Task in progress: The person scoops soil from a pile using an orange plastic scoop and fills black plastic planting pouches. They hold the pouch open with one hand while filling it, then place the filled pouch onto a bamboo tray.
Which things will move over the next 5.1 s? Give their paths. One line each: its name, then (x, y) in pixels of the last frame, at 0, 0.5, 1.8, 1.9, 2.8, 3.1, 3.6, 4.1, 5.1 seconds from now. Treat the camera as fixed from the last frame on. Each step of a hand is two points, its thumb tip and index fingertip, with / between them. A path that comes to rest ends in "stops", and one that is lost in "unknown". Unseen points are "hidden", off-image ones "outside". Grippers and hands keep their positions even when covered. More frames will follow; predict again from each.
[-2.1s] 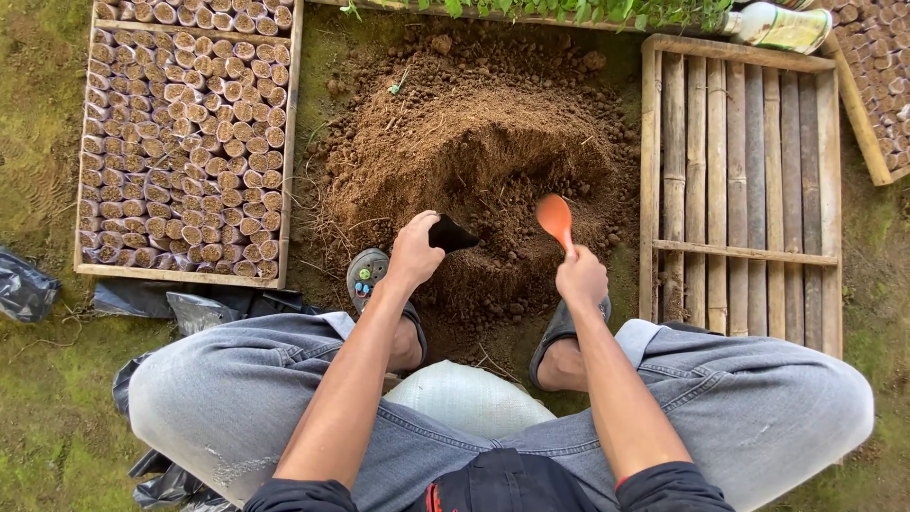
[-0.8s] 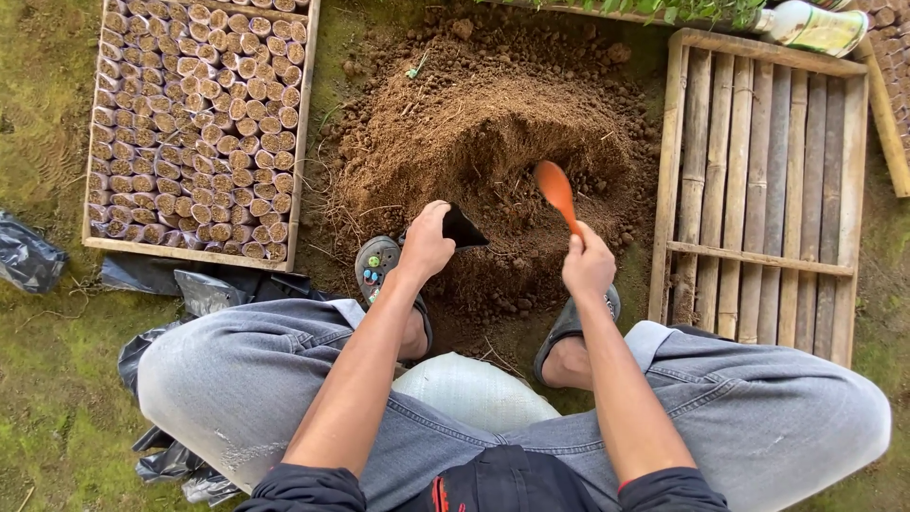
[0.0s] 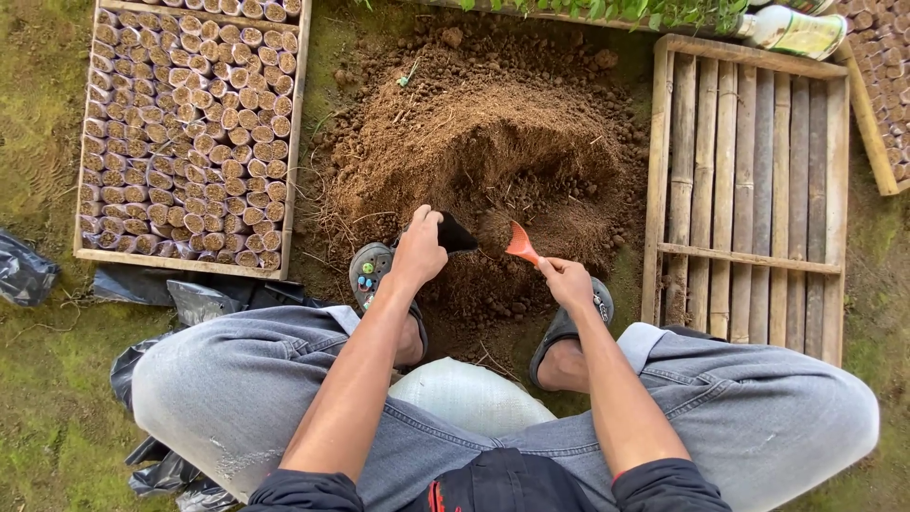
orange plastic scoop: (523, 246) (484, 224) (524, 214) (527, 198) (486, 191) (503, 169) (456, 149) (465, 165) (589, 253)
black plastic planting pouch: (454, 235) (453, 231) (464, 186) (467, 184) (462, 195) (466, 188) (457, 195) (458, 203) (464, 196)
left hand: (433, 252)/(438, 220) (432, 248)/(434, 213) (466, 220)/(457, 205) (475, 226)/(463, 213) (469, 248)/(484, 215) (471, 229)/(458, 208) (466, 225)/(453, 227) (476, 237)/(445, 201) (475, 243)/(462, 215)
right hand: (542, 260)/(541, 261) (517, 243)/(513, 236) (544, 236)/(542, 235) (550, 223)/(544, 223) (525, 218)/(520, 212) (524, 212)/(526, 204) (447, 190)/(477, 191) (484, 207)/(484, 216) (601, 273)/(592, 266)

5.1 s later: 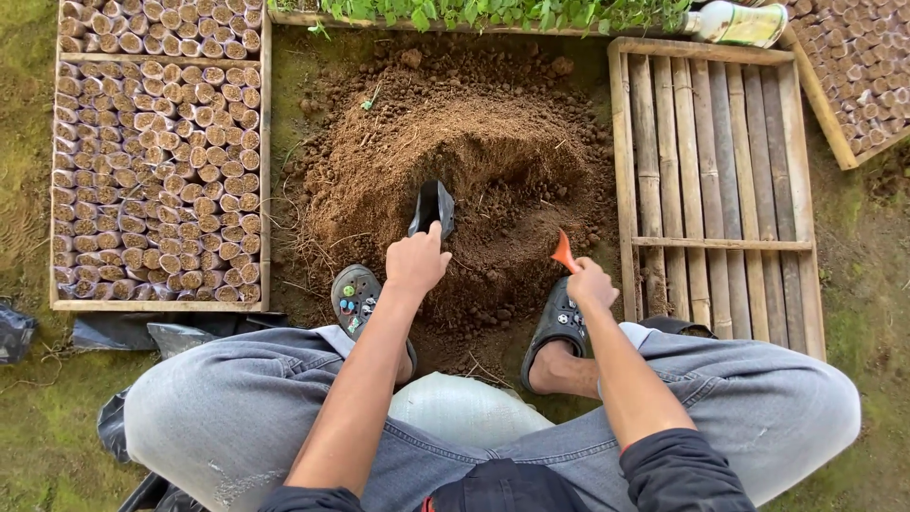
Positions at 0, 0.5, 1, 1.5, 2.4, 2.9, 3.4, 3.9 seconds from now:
orange plastic scoop: (564, 253) (535, 252) (538, 257) (535, 253) (552, 248) (531, 247) (523, 219) (475, 210)
black plastic planting pouch: (434, 210) (430, 205) (437, 202) (419, 192) (441, 208) (436, 215) stops
left hand: (449, 255)/(434, 229) (430, 240)/(424, 247) (463, 235)/(450, 241) (454, 202)/(436, 215) (471, 251)/(454, 232) (469, 125)/(444, 127) (422, 191)/(406, 172) (415, 196)/(397, 178)
right hand: (578, 271)/(569, 265) (549, 264)/(542, 264) (546, 267)/(542, 269) (546, 267)/(541, 270) (563, 258)/(559, 265) (547, 257)/(546, 262) (538, 230)/(543, 234) (501, 213)/(505, 216)

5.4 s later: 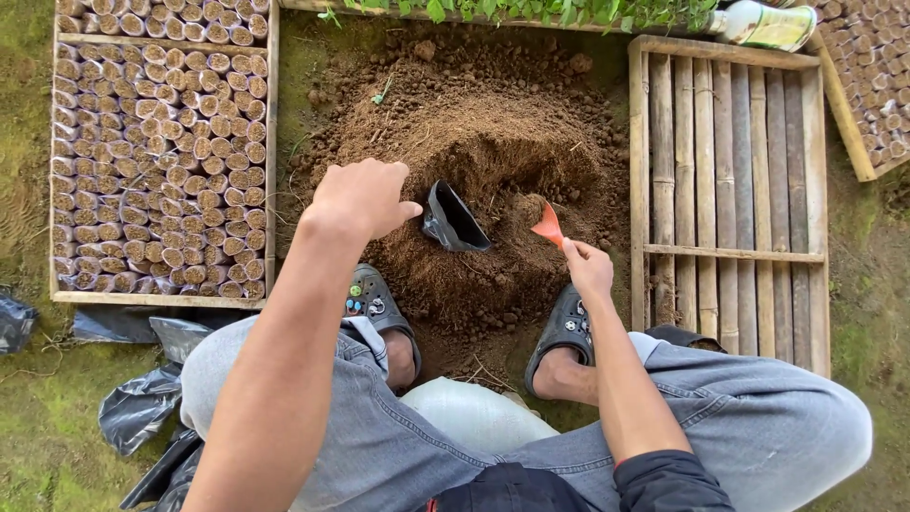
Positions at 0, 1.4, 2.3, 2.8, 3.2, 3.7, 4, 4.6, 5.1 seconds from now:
orange plastic scoop: (547, 226) (568, 245) (507, 207) (581, 198) (546, 252) (529, 209) (505, 216) (482, 212) (481, 194)
left hand: (417, 209)/(399, 184) (430, 208)/(413, 184) (435, 206)/(416, 184) (435, 207)/(416, 183) (439, 207)/(419, 184) (435, 206)/(417, 183) (439, 204)/(419, 184) (440, 208)/(419, 188) (463, 232)/(434, 235)
right hand: (564, 241)/(563, 244) (582, 272)/(577, 267) (533, 221)/(530, 221) (593, 232)/(590, 220) (553, 269)/(552, 266) (540, 223)/(543, 225) (527, 225)/(529, 227) (521, 224)/(512, 219) (476, 232)/(493, 237)

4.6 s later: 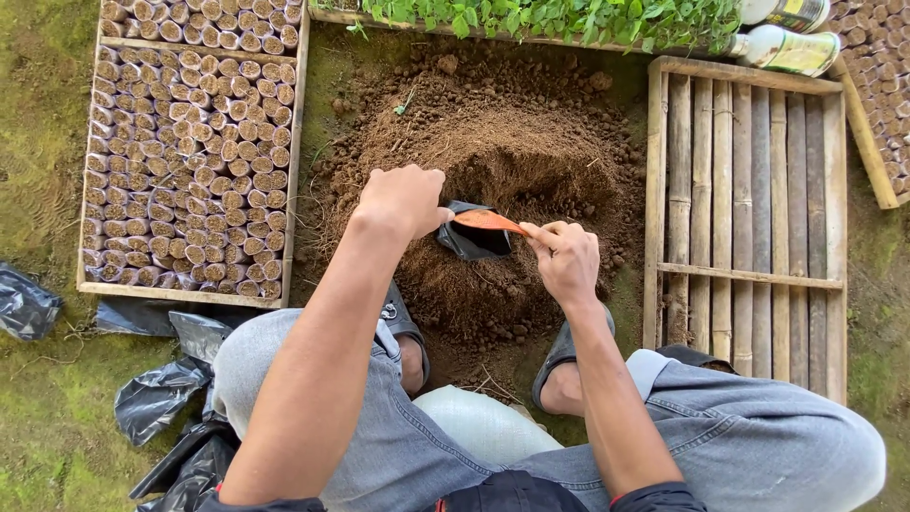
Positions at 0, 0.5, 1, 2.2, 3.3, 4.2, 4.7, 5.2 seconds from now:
orange plastic scoop: (495, 222) (494, 204) (491, 198) (592, 224) (537, 234) (565, 285) (556, 244) (515, 227)
left hand: (453, 216)/(434, 196) (475, 241)/(446, 243) (453, 229)/(449, 245) (465, 204)/(451, 214) (503, 176)/(482, 162) (424, 198)/(413, 179) stops
right hand: (532, 236)/(523, 230) (487, 242)/(504, 248) (505, 230)/(504, 238) (602, 252)/(591, 254) (553, 249)/(549, 263) (573, 299)/(569, 297) (566, 256)/(564, 261) (534, 244)/(534, 242)

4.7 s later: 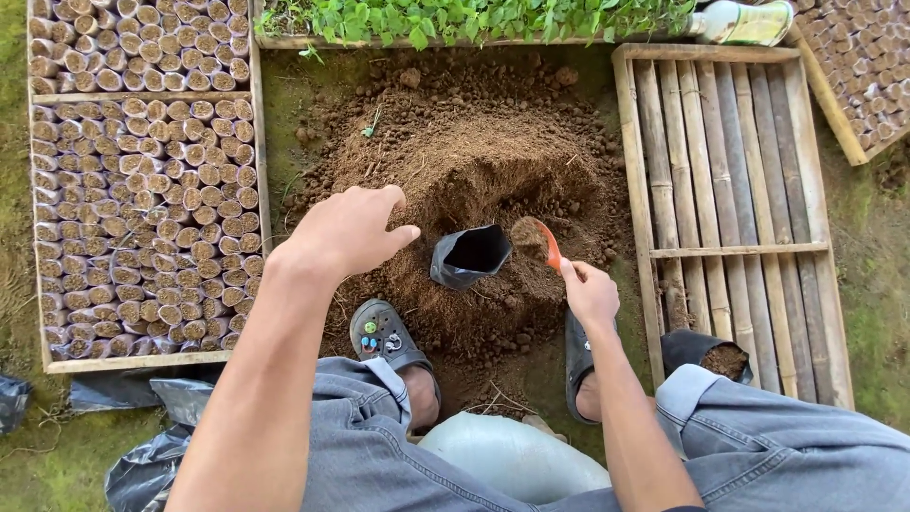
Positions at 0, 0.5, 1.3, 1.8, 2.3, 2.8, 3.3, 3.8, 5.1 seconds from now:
orange plastic scoop: (549, 250) (506, 241) (555, 282) (543, 239) (501, 230) (556, 265) (539, 282) (539, 233) (536, 243)
left hand: (412, 232)/(399, 209) (407, 235)/(393, 211) (413, 239)/(397, 219) (421, 247)/(404, 226) (431, 252)/(416, 229) stops
right hand: (561, 262)/(559, 267) (529, 256)/(527, 254) (564, 303)/(561, 300) (556, 253)/(555, 262) (534, 247)/(530, 241) (564, 295)/(564, 286) (546, 296)/(541, 300) (556, 248)/(548, 249) (548, 262)/(546, 262)

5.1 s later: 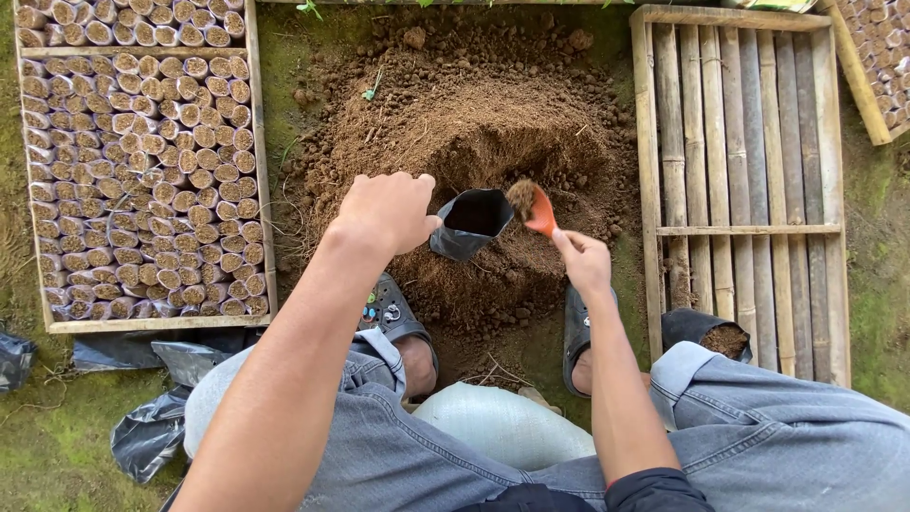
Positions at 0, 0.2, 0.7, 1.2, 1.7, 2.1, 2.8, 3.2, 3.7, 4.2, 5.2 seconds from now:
orange plastic scoop: (540, 215) (543, 199) (565, 227) (534, 260) (539, 204) (535, 187) (520, 253) (541, 202) (535, 182) (520, 258) (534, 176)
left hand: (436, 221)/(424, 196) (436, 221)/(423, 195) (436, 221)/(424, 196) (438, 223)/(427, 196) (440, 222)/(430, 194) (443, 222)/(430, 198) (444, 224)/(433, 195) (446, 225)/(434, 198) (447, 223)/(436, 195) (447, 224)/(436, 194) (446, 244)/(430, 218)
right hand: (552, 235)/(550, 235) (560, 215)/(555, 217) (572, 242)/(577, 246) (542, 269)/(542, 274) (553, 220)/(552, 224) (555, 224)/(554, 206) (529, 268)/(530, 266) (555, 224)/(556, 222) (555, 223)/(551, 207) (532, 276)/(530, 273) (563, 214)/(559, 199)

